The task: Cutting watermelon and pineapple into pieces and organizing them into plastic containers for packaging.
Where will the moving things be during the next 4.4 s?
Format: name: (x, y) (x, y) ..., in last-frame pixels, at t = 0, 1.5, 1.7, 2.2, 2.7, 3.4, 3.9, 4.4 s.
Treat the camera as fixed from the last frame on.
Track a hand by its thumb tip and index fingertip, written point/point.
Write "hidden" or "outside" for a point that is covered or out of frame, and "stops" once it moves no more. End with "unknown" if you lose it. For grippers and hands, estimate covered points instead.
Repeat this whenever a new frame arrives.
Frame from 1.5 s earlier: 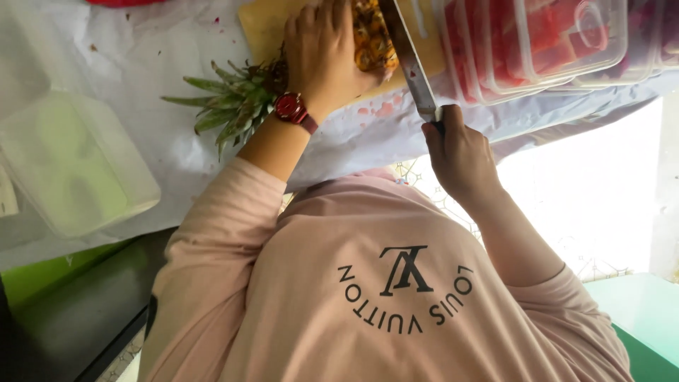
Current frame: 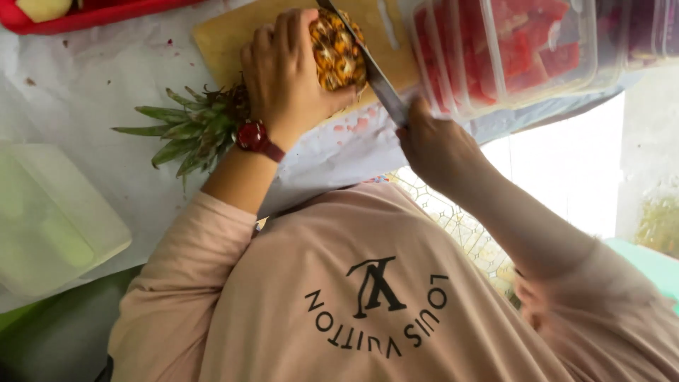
large kitchen knife with black handle: (380, 83) (386, 128) (395, 131) (407, 145) (424, 106) (359, 116) (366, 119) (367, 120)
pineapple: (324, 55) (296, 86) (296, 86) (296, 86) (296, 86) (349, 54) (350, 56) (351, 59)
leafy pineapple crown: (196, 127) (209, 142) (209, 142) (209, 142) (209, 142) (219, 113) (226, 115) (233, 117)
left hand: (360, 86)/(317, 19) (375, 70)/outside (376, 86)/(361, 29) unknown
right hand: (404, 128)/(416, 121) (410, 172)/(425, 167) (425, 182)/(438, 177) (428, 192)/(445, 191) (436, 164)/(449, 163) (390, 169)/(404, 164) (392, 173)/(411, 166) (393, 171)/(410, 165)

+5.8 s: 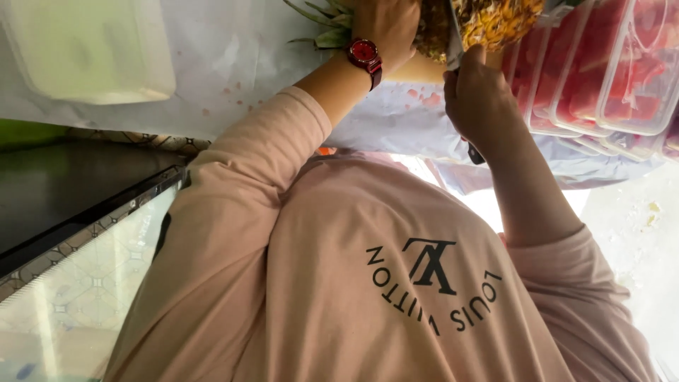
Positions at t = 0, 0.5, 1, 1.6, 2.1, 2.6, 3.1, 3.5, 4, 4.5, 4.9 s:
large kitchen knife with black handle: (454, 51) (452, 64) (444, 77) (430, 76) (425, 71) (419, 59) (480, 80) (506, 48) (505, 28) (497, 55) (476, 46)
pineapple: hidden (475, 28) (465, 34) (454, 40) (478, 13) (478, 13) (478, 13) (455, 16) (425, 19) (417, 10) (413, 1)
leafy pineapple crown: hidden (332, 19) (327, 21) (320, 23) (326, 22) outside outside stops
right hand: (452, 75)/(461, 76) (449, 93)/(458, 99) (442, 109)/(452, 108) (426, 104)/(447, 91) (416, 97)/(439, 83) (424, 116)/(440, 115) (454, 130)/(456, 130) (486, 81)/(475, 66) (492, 62)/(478, 50) (485, 105)/(494, 117) (479, 116)/(497, 126)

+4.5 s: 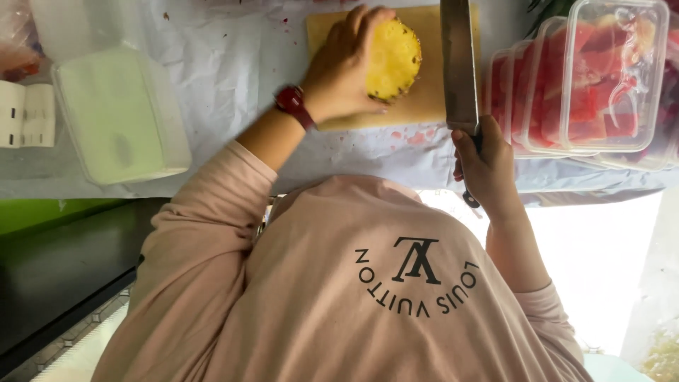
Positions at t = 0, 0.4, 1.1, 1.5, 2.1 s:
large kitchen knife with black handle: (460, 87) (439, 83) (418, 77) (422, 83) (429, 81)
left hand: (387, 108)/(387, 14) (393, 98)/(372, 1) (397, 110)/(376, 21) (406, 109)/(383, 22) (402, 110)/(388, 20)
right hand: (459, 133)/(470, 143) (456, 144)/(474, 151) (466, 130)/(455, 138) (465, 134)/(457, 140) (475, 138)/(462, 140)

